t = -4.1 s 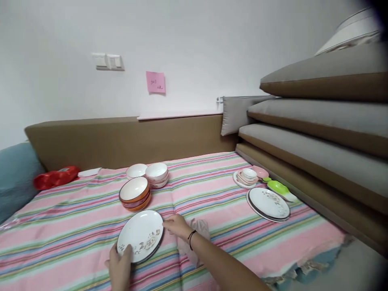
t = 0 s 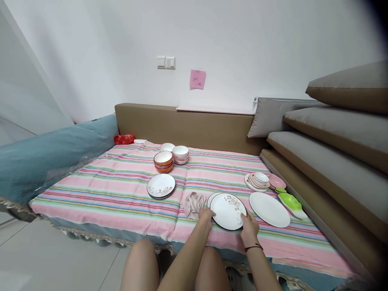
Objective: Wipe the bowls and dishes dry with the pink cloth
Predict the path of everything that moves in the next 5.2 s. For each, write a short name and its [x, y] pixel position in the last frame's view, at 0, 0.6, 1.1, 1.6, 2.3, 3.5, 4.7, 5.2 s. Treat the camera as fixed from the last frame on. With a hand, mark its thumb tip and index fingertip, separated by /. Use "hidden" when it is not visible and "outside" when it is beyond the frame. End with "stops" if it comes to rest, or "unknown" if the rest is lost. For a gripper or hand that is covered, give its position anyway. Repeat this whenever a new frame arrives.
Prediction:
dark-rimmed floral plate: [229, 211] [209, 192] [162, 185] [164, 187] [164, 189] [165, 186] hidden hidden
dark-rimmed floral plate: [210, 200] [210, 200] [210, 200] [210, 200] [210, 200] [220, 209] [161, 183] [161, 184]
left hand: [213, 205]/[213, 210] [190, 187]/[190, 183] [146, 183]/[147, 178] [147, 184]/[148, 182] [149, 187]/[149, 184] unknown
right hand: [242, 213]/[244, 208] [220, 191]/[222, 186] [170, 183]/[174, 179] [172, 185]/[172, 180] [173, 186]/[174, 181] [232, 215]/[236, 221] [174, 184]/[175, 182] [172, 184]/[176, 183]

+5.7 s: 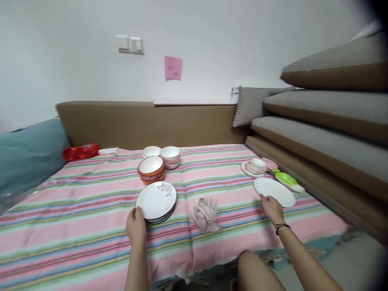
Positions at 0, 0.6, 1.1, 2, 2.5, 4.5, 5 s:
plain white plate: [274, 192] [275, 194] [211, 176] [156, 199] [157, 201] [160, 195] [160, 195]
left hand: [138, 207]/[140, 207] [144, 206]/[140, 204] [136, 208]/[133, 206] [137, 207]/[134, 203] [138, 206]/[135, 204] [228, 212]/[230, 200] [228, 213]/[230, 202]
right hand: [257, 194]/[258, 201] [283, 202]/[282, 199] [224, 182]/[225, 181] [172, 196]/[170, 195] [171, 197]/[171, 196] unknown

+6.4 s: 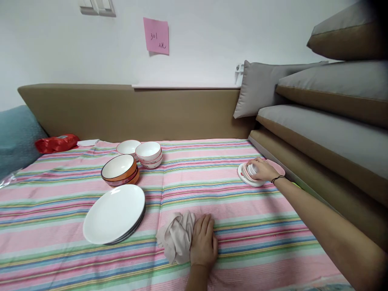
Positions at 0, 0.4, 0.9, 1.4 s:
stack of small white sauce dishes: [252, 169] [255, 164] [181, 178] [154, 186]
left hand: [209, 235]/[214, 220] [210, 237]/[214, 220] [216, 241]/[216, 224] [220, 244]/[218, 223]
right hand: [254, 175]/[248, 166] [251, 168]/[252, 157] [189, 183]/[181, 175] [164, 197]/[154, 183]

